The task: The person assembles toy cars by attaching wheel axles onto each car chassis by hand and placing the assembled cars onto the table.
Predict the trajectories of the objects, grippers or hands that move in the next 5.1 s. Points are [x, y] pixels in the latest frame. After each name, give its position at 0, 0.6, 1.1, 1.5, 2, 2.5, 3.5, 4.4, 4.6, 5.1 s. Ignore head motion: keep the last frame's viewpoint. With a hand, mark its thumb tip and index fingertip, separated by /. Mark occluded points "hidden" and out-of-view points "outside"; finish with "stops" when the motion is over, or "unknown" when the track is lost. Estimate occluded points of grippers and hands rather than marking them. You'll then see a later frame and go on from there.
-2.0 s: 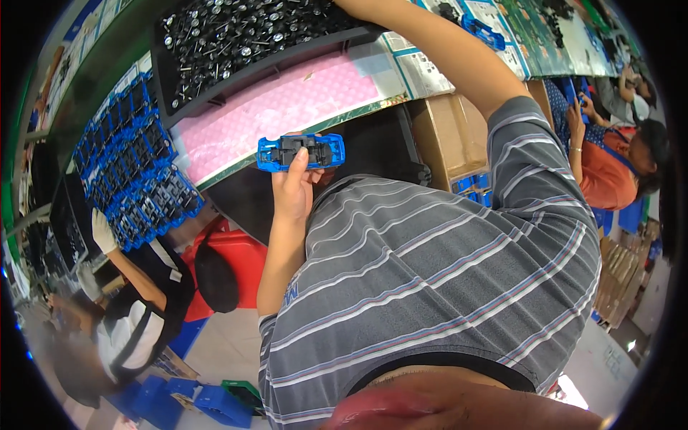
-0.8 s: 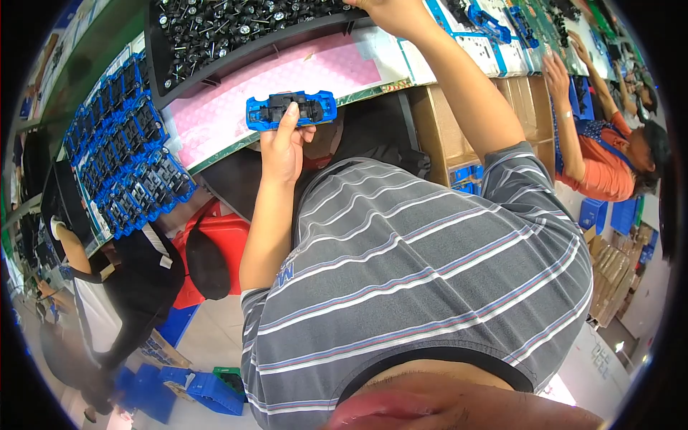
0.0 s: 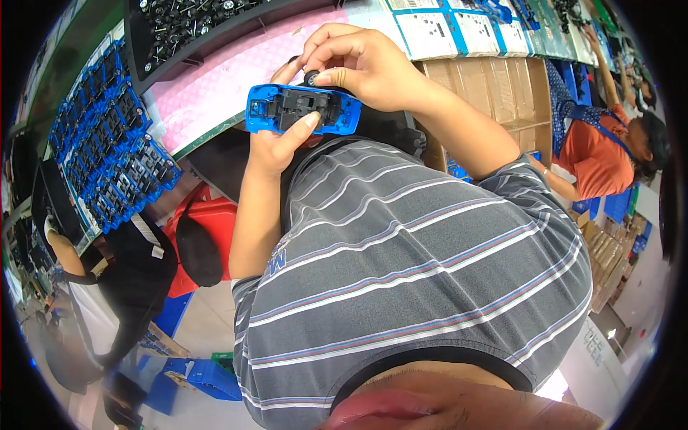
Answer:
blue toy car with black chassis: [303, 110] [305, 112] [274, 98] [255, 83] [254, 69] [254, 69] [254, 69] [270, 114] [262, 113] [245, 125]
axle with two black wheels: [305, 71] [305, 78] [318, 65] [308, 80] [265, 115] [305, 131] [316, 124] [279, 107] [280, 105] [258, 122]
left hand: [316, 116]/[299, 65] [317, 116]/[300, 71] [285, 98]/[262, 70] [259, 93]/[210, 97] [269, 134]/[267, 121] [310, 150]/[304, 133] [311, 134]/[311, 123] [267, 117]/[259, 95] [257, 121]/[246, 96] [241, 133]/[243, 117]
right hand: [320, 82]/[316, 75] [315, 87]/[304, 69] [333, 79]/[324, 69] [320, 93]/[313, 79] [284, 129]/[271, 114] [321, 152]/[324, 140] [323, 141]/[312, 106] [295, 119]/[275, 86] [292, 70]/[279, 35] outside

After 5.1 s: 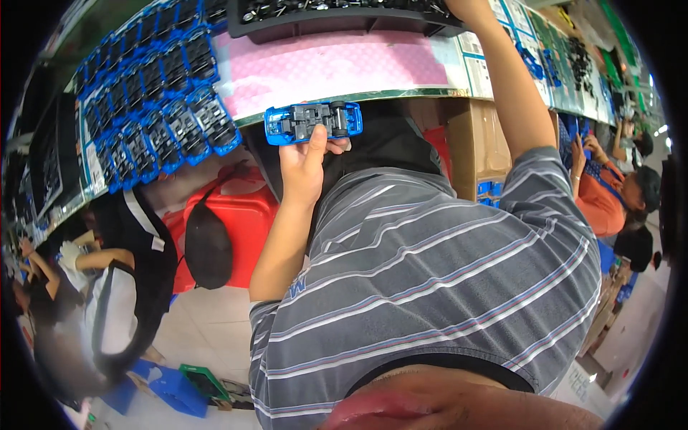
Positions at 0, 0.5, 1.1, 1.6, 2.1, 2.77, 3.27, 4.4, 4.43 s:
blue toy car with black chassis: [313, 121] [329, 138] [347, 145] [326, 130] [224, 156] hidden hidden hidden hidden
axle with two black wheels: [339, 119] [356, 137] [375, 146] [319, 151] [252, 161] hidden hidden hidden hidden
axle with two black wheels: hidden hidden hidden [320, 135] [186, 161] hidden hidden hidden hidden
blue toy car body shell: [530, 62] [530, 62] [530, 62] [530, 62] [530, 62] hidden hidden [438, 97] [437, 99]
left hand: [321, 125]/[320, 111] [339, 143]/[336, 125] [360, 151]/[352, 132] [359, 145]/[364, 152] [205, 171]/[197, 148] [54, 229]/[46, 222] [57, 199]/[53, 203] [449, 92]/[441, 77] [448, 94]/[440, 79]
right hand: outside outside outside [333, 150]/[324, 113] [364, 55]/[369, 41] [387, 80]/[386, 64] [493, 67]/[494, 63] [499, 17]/[494, 8] [497, 16]/[492, 9]

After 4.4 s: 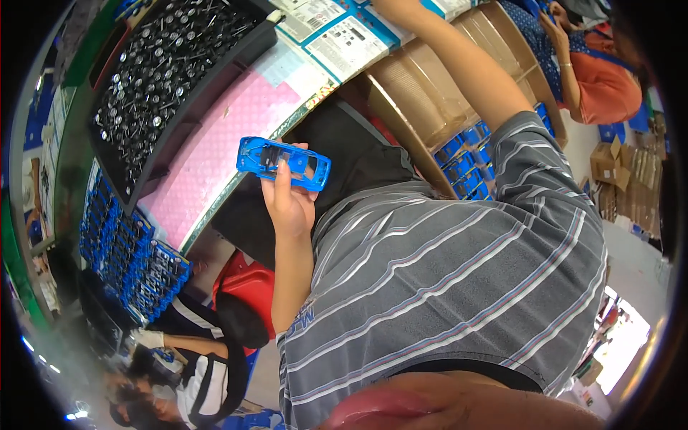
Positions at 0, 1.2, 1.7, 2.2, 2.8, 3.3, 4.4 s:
blue toy car body shell: [284, 163] [305, 181] [297, 183] [291, 181] [287, 183] [279, 185] [231, 204]
black plastic chassis insert: hidden [296, 200] [286, 199] [283, 199] [281, 200] [276, 198] [231, 209]
left hand: [278, 163]/[281, 141] [267, 201]/[291, 163] [284, 197]/[281, 167] [274, 191]/[277, 167] [280, 195]/[276, 172] [278, 197]/[270, 180] [220, 214]/[215, 187]
right hand: outside [265, 172]/[261, 169] [269, 182]/[254, 169] [290, 201]/[262, 174] [294, 202]/[263, 171] [296, 208]/[272, 180] [189, 63]/[189, 51]

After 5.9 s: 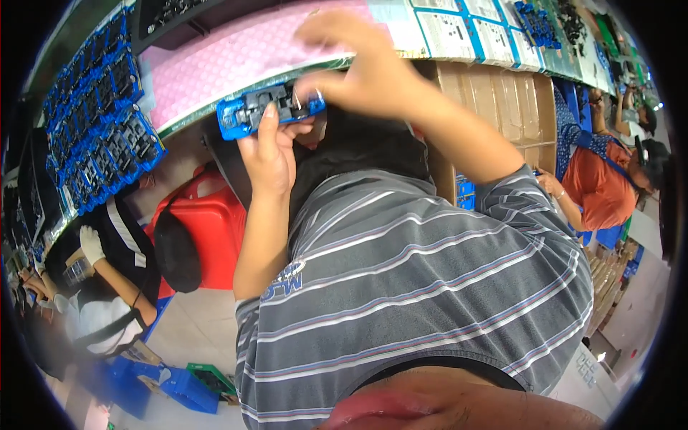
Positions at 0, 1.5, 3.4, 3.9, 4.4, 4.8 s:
blue toy car body shell: [271, 109] [224, 138] hidden hidden hidden hidden
black plastic chassis insert: [275, 106] [227, 138] hidden hidden hidden hidden
axle with two black wheels: [298, 101] [256, 140] hidden hidden hidden hidden
blue toy car with black chassis: hidden hidden [539, 56] [345, 67] [306, 91] [315, 74]
left hand: [272, 108]/[270, 89] [219, 150]/[209, 129] [277, 94]/[275, 84] [356, 67]/[349, 45] [310, 90]/[305, 68] [312, 71]/[320, 60]
right hand: [308, 74]/[307, 35] [307, 24]/[315, 17] [543, 55]/[550, 60] outside outside [360, 97]/[362, 69]

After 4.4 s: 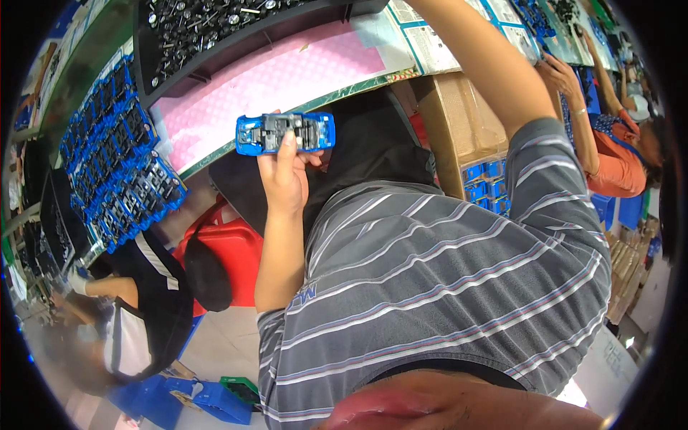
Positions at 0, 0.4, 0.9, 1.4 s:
blue toy car with black chassis: [285, 133] [288, 119] [289, 130] [288, 128]
left hand: [286, 134]/[282, 111] [284, 117]/[291, 104] [283, 131]/[293, 114] [284, 130]/[296, 114]
right hand: outside [327, 134]/[324, 109] [309, 4]/outside outside

